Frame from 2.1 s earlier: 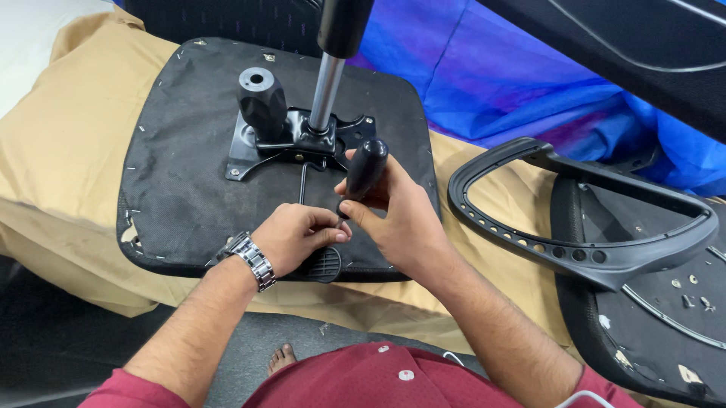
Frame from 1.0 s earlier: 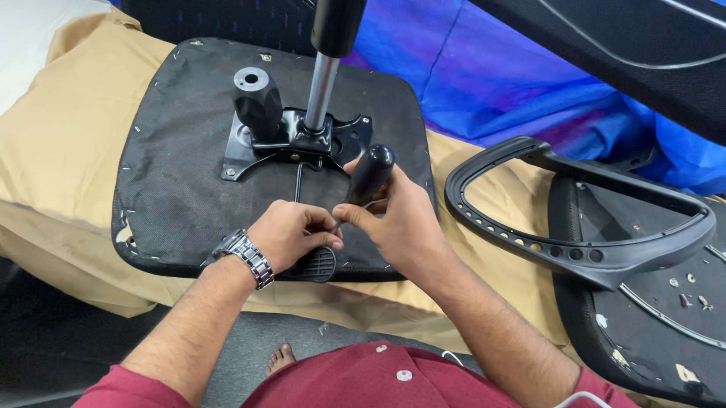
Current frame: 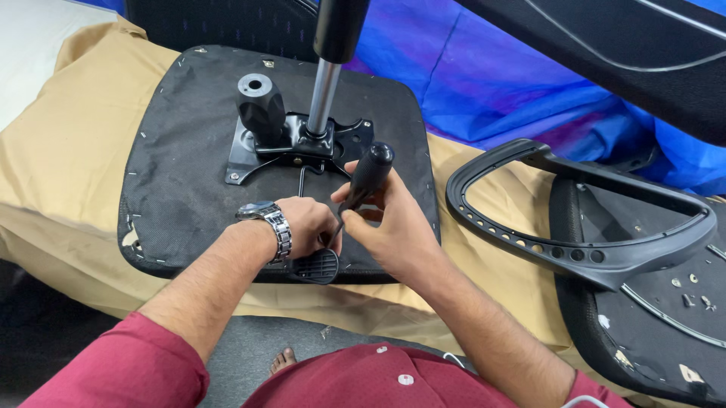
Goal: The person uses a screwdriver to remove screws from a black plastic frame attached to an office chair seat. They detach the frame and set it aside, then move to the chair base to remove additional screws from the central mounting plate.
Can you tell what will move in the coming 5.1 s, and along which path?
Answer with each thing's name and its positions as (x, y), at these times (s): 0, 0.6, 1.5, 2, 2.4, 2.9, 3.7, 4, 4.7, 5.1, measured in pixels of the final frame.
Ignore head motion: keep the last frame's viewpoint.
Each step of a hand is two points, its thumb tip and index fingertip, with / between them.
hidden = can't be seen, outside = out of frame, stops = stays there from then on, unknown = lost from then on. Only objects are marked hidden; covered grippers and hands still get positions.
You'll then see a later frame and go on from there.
black-handled screwdriver: (365, 179) (368, 186) (365, 190) (361, 185) (374, 185) (367, 191) (365, 190) (369, 199) stops
right hand: (338, 211)/(347, 168) (341, 222)/(360, 190) (337, 220)/(355, 181) (335, 219)/(346, 173) (339, 215)/(355, 180) (334, 220)/(349, 185) (336, 224)/(350, 188) (335, 231)/(353, 207) (329, 226)/(337, 195) (330, 228)/(339, 191)

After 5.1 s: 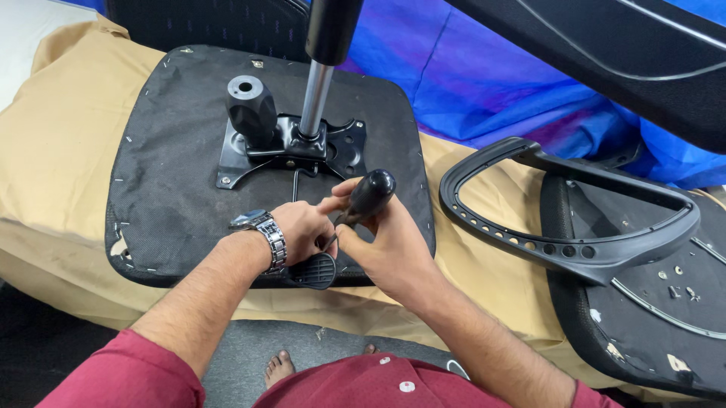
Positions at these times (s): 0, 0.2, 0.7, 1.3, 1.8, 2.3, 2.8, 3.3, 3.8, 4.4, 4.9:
black-handled screwdriver: (365, 201) (367, 199) (364, 196) (365, 191) (362, 195) (353, 195) (362, 191) (356, 194) (363, 187) stops
right hand: (328, 231)/(336, 194) (333, 232)/(346, 208) (332, 227)/(346, 194) (335, 220)/(349, 178) (334, 228)/(348, 191) (325, 231)/(338, 204) (332, 228)/(350, 200) (331, 227)/(343, 199) (336, 223)/(347, 198) (345, 215)/(351, 178) (338, 218)/(353, 183)

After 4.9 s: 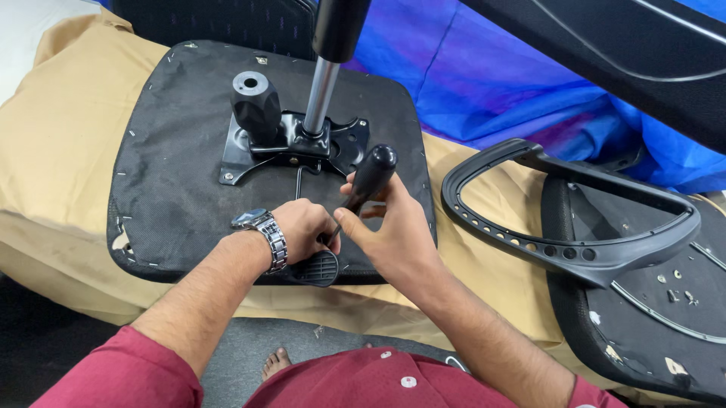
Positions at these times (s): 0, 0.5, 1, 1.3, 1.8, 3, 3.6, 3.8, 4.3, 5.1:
right hand: (341, 217)/(357, 182) (344, 213)/(360, 180) (345, 208)/(362, 165) (346, 219)/(359, 192) (344, 217)/(354, 189) (346, 215)/(363, 188) (345, 215)/(362, 181) (346, 212)/(359, 175) (348, 207)/(359, 167) (347, 210)/(349, 172)

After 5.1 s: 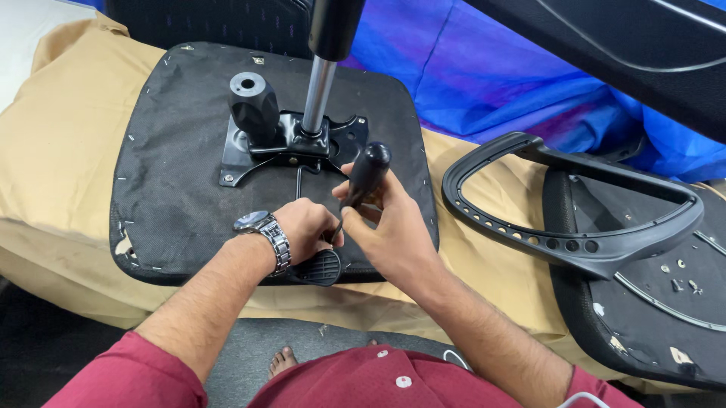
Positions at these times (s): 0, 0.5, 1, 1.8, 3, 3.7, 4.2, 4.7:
right hand: (345, 209)/(346, 170) (340, 210)/(354, 187) (344, 211)/(357, 172) (341, 208)/(357, 166) (340, 214)/(352, 175) (339, 212)/(353, 183) (343, 213)/(356, 182) (344, 213)/(356, 173)

